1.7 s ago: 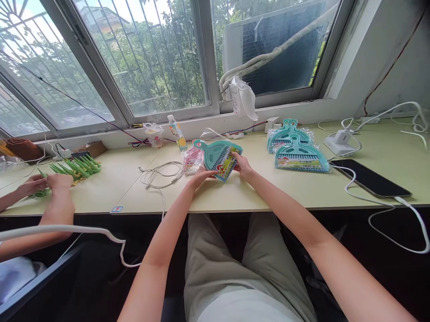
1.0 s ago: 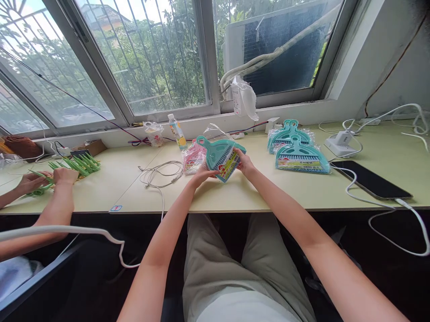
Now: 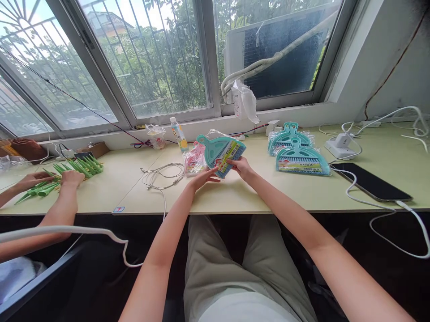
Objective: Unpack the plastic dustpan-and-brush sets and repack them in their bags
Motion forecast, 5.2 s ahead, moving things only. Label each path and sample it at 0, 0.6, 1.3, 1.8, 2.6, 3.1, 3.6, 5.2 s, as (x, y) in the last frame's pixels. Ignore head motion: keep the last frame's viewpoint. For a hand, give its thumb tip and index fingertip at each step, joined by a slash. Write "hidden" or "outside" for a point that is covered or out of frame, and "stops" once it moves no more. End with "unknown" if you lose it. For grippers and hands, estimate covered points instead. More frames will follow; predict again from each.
bagged teal dustpan-and-brush set: (223, 154) (225, 150) (222, 154) (223, 153) (221, 153) (221, 153) (221, 153) (211, 160)

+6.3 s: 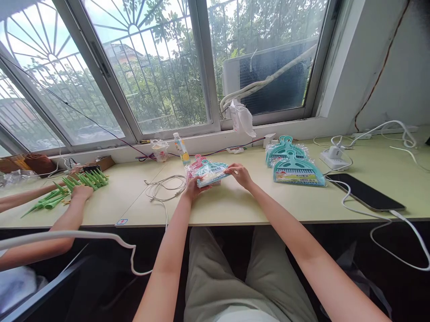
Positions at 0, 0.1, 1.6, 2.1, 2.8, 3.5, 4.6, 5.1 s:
bagged teal dustpan-and-brush set: (211, 173) (211, 173) (220, 169) (219, 166) (218, 168) (232, 154) (208, 173) (207, 172)
left hand: (203, 179)/(204, 174) (204, 178)/(205, 174) (206, 171)/(201, 164) (212, 175)/(211, 170) (207, 175)/(200, 163) (200, 185)/(198, 182) (188, 173)/(192, 178) (201, 182)/(197, 174)
right hand: (227, 170)/(224, 173) (227, 170)/(224, 173) (231, 168)/(232, 168) (231, 165)/(230, 167) (226, 173)/(228, 173) (239, 164)/(241, 164) (218, 178)/(222, 175) (217, 177)/(222, 168)

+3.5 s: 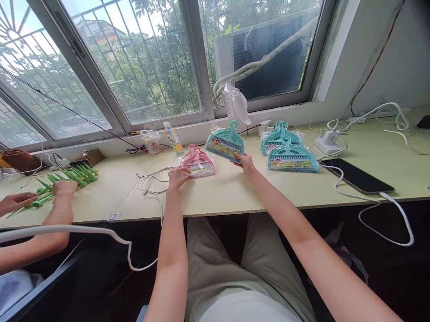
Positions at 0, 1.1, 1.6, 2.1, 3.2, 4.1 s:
bagged teal dustpan-and-brush set: (226, 143) (202, 164) (200, 163) (201, 163) (199, 160) (199, 159)
left hand: (194, 176)/(191, 173) (181, 165)/(185, 169) (194, 173)/(190, 165) (187, 171)/(189, 163) (195, 175)/(200, 168) (196, 175)/(201, 166)
right hand: (233, 154)/(235, 153) (212, 169)/(216, 165) (211, 167)/(216, 159) (216, 166)/(218, 160) (213, 171)/(207, 169) (214, 170)/(208, 166)

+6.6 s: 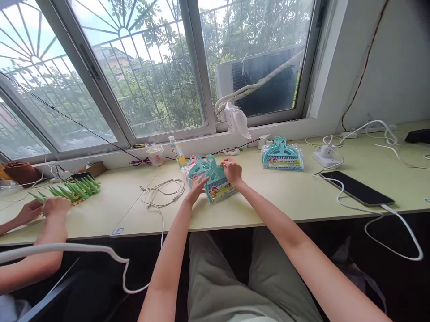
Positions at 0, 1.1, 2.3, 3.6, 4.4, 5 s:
teal plastic dustpan: (219, 181) (207, 173) (220, 167) hidden (214, 187) (220, 193)
teal hand brush with blue bristles: (218, 178) (205, 172) (218, 165) hidden (213, 186) (218, 187)
colorful paper label card: (221, 190) (215, 177) (225, 170) (243, 166) (255, 176) (255, 176)
clear plastic bag: (220, 183) (209, 173) (176, 175) (160, 190) stops
right hand: (223, 164)/(220, 167) (215, 177)/(218, 177) (228, 169)/(231, 167) (248, 167)/(244, 165) (214, 178)/(218, 180) (223, 176)/(223, 183)

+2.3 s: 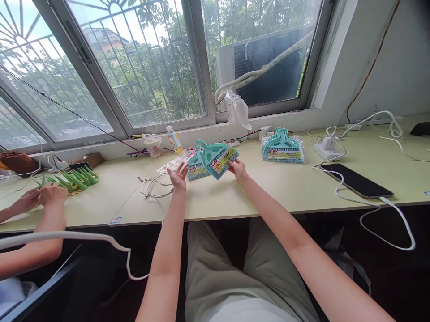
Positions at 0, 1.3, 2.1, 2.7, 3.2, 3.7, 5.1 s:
teal plastic dustpan: (218, 158) hidden (211, 179) (217, 185) (219, 186) (218, 190) (218, 191)
teal hand brush with blue bristles: (216, 157) hidden (210, 177) (216, 178) (239, 162) (252, 173) (252, 173)
colorful paper label card: (223, 161) (242, 157) (251, 168) stops
clear plastic bag: (172, 166) (156, 182) stops
right hand: (226, 160)/(229, 159) (246, 159)/(243, 157) (212, 169)/(215, 171) (221, 168)/(221, 175) (245, 152)/(241, 156) (249, 165)/(249, 166) (244, 158)/(242, 159)

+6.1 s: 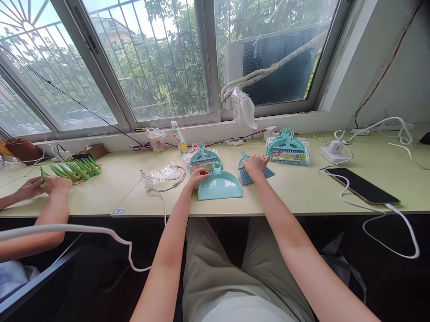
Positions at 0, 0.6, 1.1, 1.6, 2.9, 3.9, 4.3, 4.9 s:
teal plastic dustpan: (220, 184) (218, 184) (215, 187) (221, 189) (225, 187) (225, 190) (221, 177) (210, 165)
teal hand brush with blue bristles: (253, 169) (230, 171) (225, 184) (225, 183) (225, 185) (225, 188) (220, 176) (209, 163)
colorful paper label card: (256, 166) (256, 166) (256, 166) (256, 166) (256, 166) (256, 166) (256, 166) (239, 169)
left hand: (213, 175)/(209, 176) (210, 173)/(208, 175) (216, 176)/(212, 179) (216, 178)/(215, 179) (216, 175)/(218, 174) (218, 183)/(222, 180) (214, 177)/(216, 170) (202, 164)/(197, 158)
right hand: (246, 161)/(250, 160) (228, 160)/(231, 161) (217, 175)/(220, 171) (219, 176)/(220, 169) (218, 172)/(220, 173) (219, 175)/(221, 174) (236, 156)/(232, 160) (244, 169)/(240, 164)

